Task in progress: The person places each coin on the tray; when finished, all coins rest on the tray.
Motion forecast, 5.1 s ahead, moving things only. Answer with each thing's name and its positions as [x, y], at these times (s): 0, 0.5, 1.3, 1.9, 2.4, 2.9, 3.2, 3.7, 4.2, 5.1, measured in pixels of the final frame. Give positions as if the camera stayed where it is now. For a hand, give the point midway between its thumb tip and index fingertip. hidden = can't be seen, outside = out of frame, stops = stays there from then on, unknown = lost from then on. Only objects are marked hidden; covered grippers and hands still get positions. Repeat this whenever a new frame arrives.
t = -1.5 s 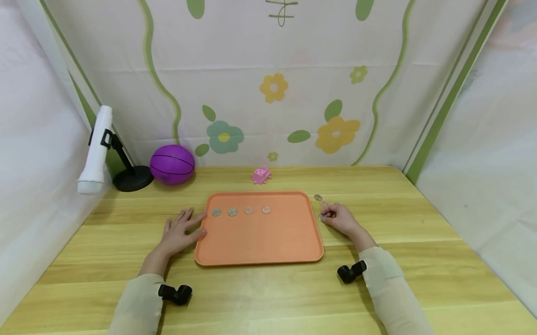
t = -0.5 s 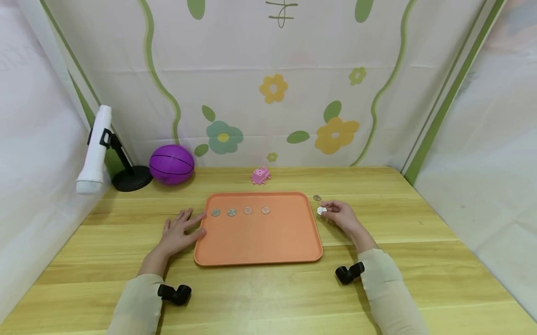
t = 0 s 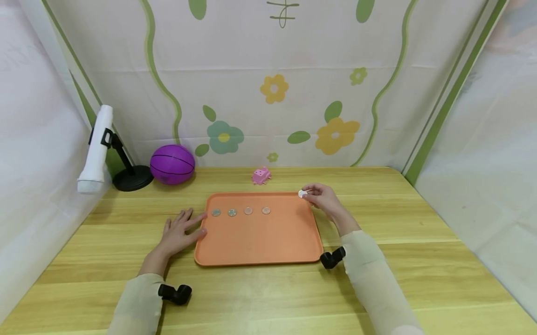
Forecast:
silver coin: [302, 194] [287, 201] [286, 210] stops
right hand: [302, 194] [286, 201] [285, 208] [290, 205] [309, 198] [337, 201] [347, 204] [346, 212] stops

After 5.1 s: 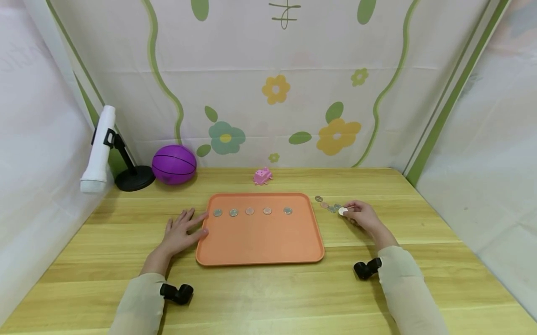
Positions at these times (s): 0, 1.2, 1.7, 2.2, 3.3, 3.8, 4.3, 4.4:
silver coin: [342, 211] [272, 192] [233, 207] [220, 225] [215, 234] stops
right hand: [345, 212] [271, 191] [231, 206] [217, 223] [215, 230] [248, 207] [296, 188] [308, 187]

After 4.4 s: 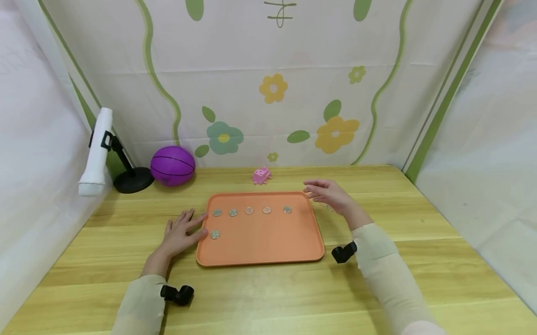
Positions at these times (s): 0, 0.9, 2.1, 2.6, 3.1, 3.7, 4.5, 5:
silver coin: [337, 205] [337, 205] [337, 204] [339, 206] [338, 205] [294, 194] [236, 213] [233, 227]
right hand: [307, 185] [344, 195] [338, 205] [341, 208] [340, 206] [294, 195] [237, 214] [230, 226]

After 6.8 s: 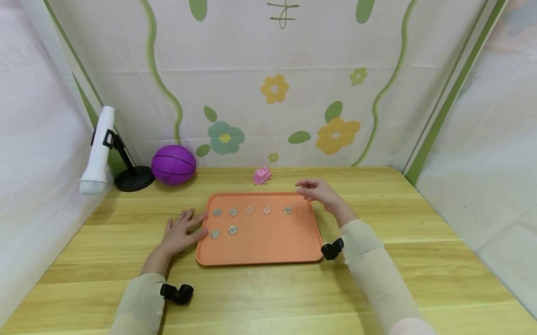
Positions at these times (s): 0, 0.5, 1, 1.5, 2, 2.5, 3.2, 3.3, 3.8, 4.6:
silver coin: [331, 209] [331, 209] [331, 209] [331, 209] [331, 210] [332, 210] [330, 208] [328, 207] [306, 197] [259, 212]
right hand: [296, 188] [329, 190] [337, 199] [334, 206] [331, 209] [332, 210] [329, 208] [327, 206] [306, 197] [258, 213]

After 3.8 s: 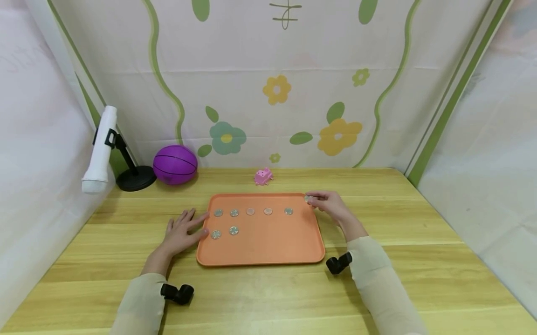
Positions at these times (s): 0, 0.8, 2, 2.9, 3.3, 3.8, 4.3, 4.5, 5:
silver coin: [308, 198] [260, 213] [250, 230] stops
right hand: [307, 198] [259, 213] [250, 230] [287, 199] [313, 193] [329, 197] [327, 200] stops

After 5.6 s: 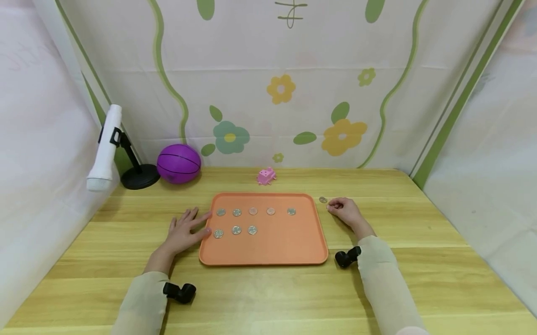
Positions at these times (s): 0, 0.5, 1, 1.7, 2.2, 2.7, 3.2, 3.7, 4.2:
copper-colored coin: [331, 207] [331, 207] [331, 206] [303, 199] [277, 213] [272, 224] [271, 228] stops
right hand: [329, 207] [331, 209] [330, 207] [301, 199] [276, 213] [270, 225] [268, 228] [271, 224] [298, 203]

